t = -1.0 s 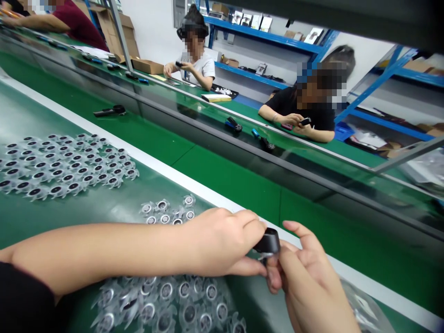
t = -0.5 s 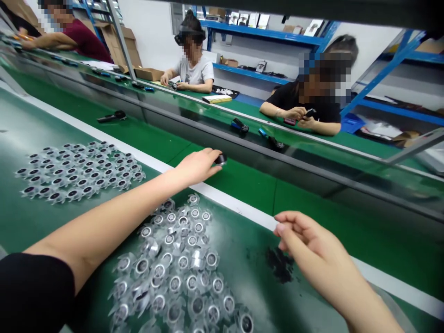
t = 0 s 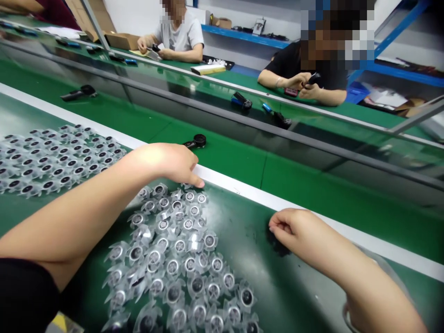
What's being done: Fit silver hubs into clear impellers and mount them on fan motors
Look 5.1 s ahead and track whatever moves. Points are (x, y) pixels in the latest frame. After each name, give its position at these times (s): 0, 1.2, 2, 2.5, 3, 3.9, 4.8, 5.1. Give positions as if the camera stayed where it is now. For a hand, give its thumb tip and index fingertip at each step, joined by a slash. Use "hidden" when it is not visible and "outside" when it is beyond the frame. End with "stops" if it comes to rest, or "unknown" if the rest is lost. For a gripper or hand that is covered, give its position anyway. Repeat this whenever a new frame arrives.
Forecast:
clear impeller with silver hub: hidden (259, 210) (270, 206) (102, 191) (92, 183) stops
clear impeller with silver hub: hidden hidden hidden hidden (156, 191) (258, 154) (254, 219) (255, 210)
left hand: (205, 180)/(190, 170) (262, 242)/(273, 206) (281, 241)/(277, 194) (103, 189)/(96, 179) (152, 196)/(161, 185) (246, 157)/(261, 151) (257, 236)/(268, 216) (263, 231)/(267, 201)
right hand: (276, 227)/(277, 240) (273, 214)/(269, 222) (306, 238)/(293, 220) unknown

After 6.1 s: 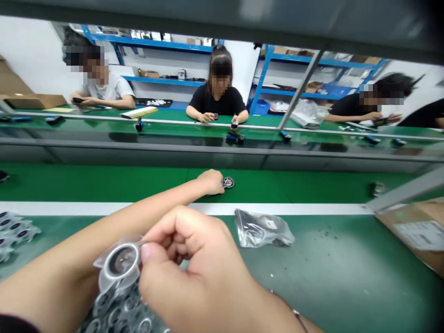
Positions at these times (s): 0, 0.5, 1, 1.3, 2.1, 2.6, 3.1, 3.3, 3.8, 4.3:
black handheld fan body: (226, 183) (134, 196) (128, 219) (131, 223) (130, 229) (119, 212) (126, 187) (35, 191) stops
clear impeller with silver hub: (121, 264) (162, 221) (160, 236) (161, 238) (164, 246) (150, 222) hidden hidden hidden hidden
left hand: (229, 186)/(225, 182) (151, 210)/(159, 184) (141, 236)/(162, 201) (139, 239)/(162, 203) (135, 241)/(162, 210) (136, 221)/(155, 190) (124, 188)/(128, 177) (89, 212)/(105, 201) (132, 216)/(143, 210) (137, 232)/(149, 218)
right hand: (143, 261)/(146, 257) (164, 217)/(173, 215) (161, 228)/(170, 223) (163, 231)/(174, 219) (162, 230)/(174, 215) (167, 213)/(171, 213) (200, 215)/(202, 213) (210, 242)/(208, 229) (197, 270)/(190, 240) (196, 272)/(191, 236)

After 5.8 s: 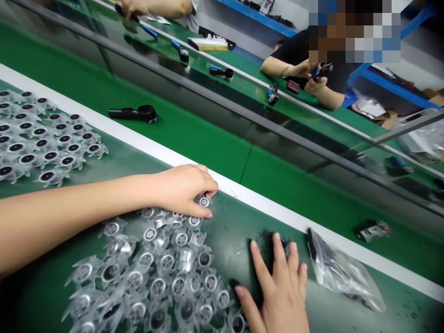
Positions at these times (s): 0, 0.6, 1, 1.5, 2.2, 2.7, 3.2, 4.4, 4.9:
black handheld fan body: (373, 231) (373, 231) (373, 231) (373, 231) (373, 231) (373, 231) (373, 231) (306, 153) (285, 195)
clear impeller with silver hub: (204, 201) (204, 202) (204, 201) (203, 201) (245, 225) (241, 225) (244, 222) hidden (301, 234)
left hand: (209, 215)/(203, 201) (210, 215)/(204, 201) (210, 216)/(204, 201) (209, 215)/(203, 201) (245, 277)/(261, 212) (241, 276)/(248, 214) (242, 263)/(240, 209) (301, 177)/(296, 163) (268, 214)/(298, 168)
right hand: (246, 279)/(255, 244) (249, 280)/(258, 246) (274, 269)/(275, 263) (268, 263)/(260, 256) (265, 234)/(256, 243) (262, 233)/(251, 235) (263, 230)/(257, 222) (429, 279)/(423, 299) (307, 219)/(293, 221)

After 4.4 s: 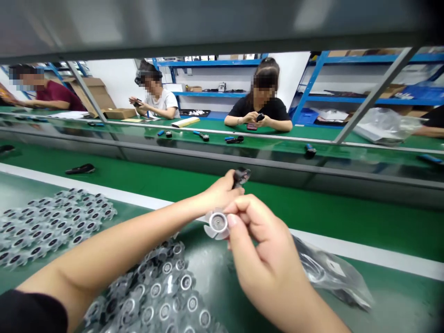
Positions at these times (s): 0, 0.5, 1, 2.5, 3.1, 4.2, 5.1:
black handheld fan body: (240, 177) (193, 205) (197, 216) (197, 233) (188, 221) (164, 185) (164, 185)
clear impeller with silver hub: (218, 224) (208, 224) (210, 230) (219, 247) hidden hidden hidden
clear impeller with silver hub: hidden hidden hidden hidden hidden (164, 228) (184, 218)
left hand: (243, 193)/(242, 184) (197, 220)/(208, 190) (196, 228)/(213, 198) (194, 244)/(217, 211) (192, 229)/(206, 185) (161, 229)/(176, 221) (176, 230)/(191, 216)
right hand: (228, 220)/(224, 228) (213, 215)/(214, 220) (213, 217)/(219, 214) (209, 218)/(214, 226) (193, 230)/(199, 211) (244, 254)/(245, 265) (216, 245)/(217, 254)

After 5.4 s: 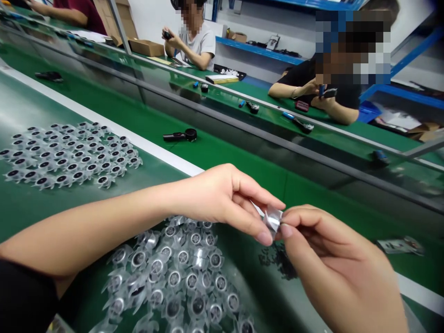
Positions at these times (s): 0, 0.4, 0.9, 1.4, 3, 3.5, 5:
black handheld fan body: (401, 246) (401, 246) (401, 246) (362, 218) (297, 209) (284, 204) (209, 157)
clear impeller with silver hub: (273, 220) (275, 219) (273, 204) (271, 200) (273, 198) (268, 192) hidden
left hand: (268, 246)/(291, 213) (273, 245)/(293, 213) (282, 225)/(285, 194) (275, 216)/(281, 191) (283, 226)/(276, 182) (277, 218)/(268, 182) (228, 204)/(230, 200)
right hand: (285, 226)/(280, 235) (288, 226)/(281, 233) (290, 237)/(276, 209) (334, 218)/(341, 219) (280, 230)/(280, 228) (271, 228)/(270, 228) (282, 241)/(280, 256)

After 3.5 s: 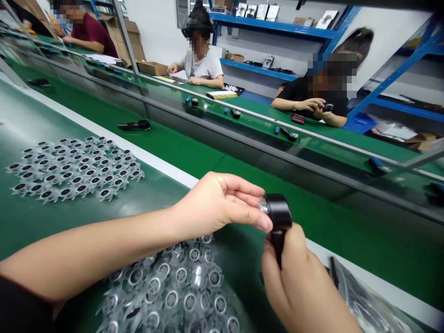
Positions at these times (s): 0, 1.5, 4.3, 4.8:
black handheld fan body: (278, 220) (207, 174) stops
clear impeller with silver hub: hidden (226, 207) (149, 179) (138, 174)
left hand: (273, 235)/(264, 197) (227, 217)/(229, 213) (160, 190)/(156, 180) (146, 176)/(146, 162)
right hand: (270, 243)/(269, 244) (284, 257)/(282, 273) unknown

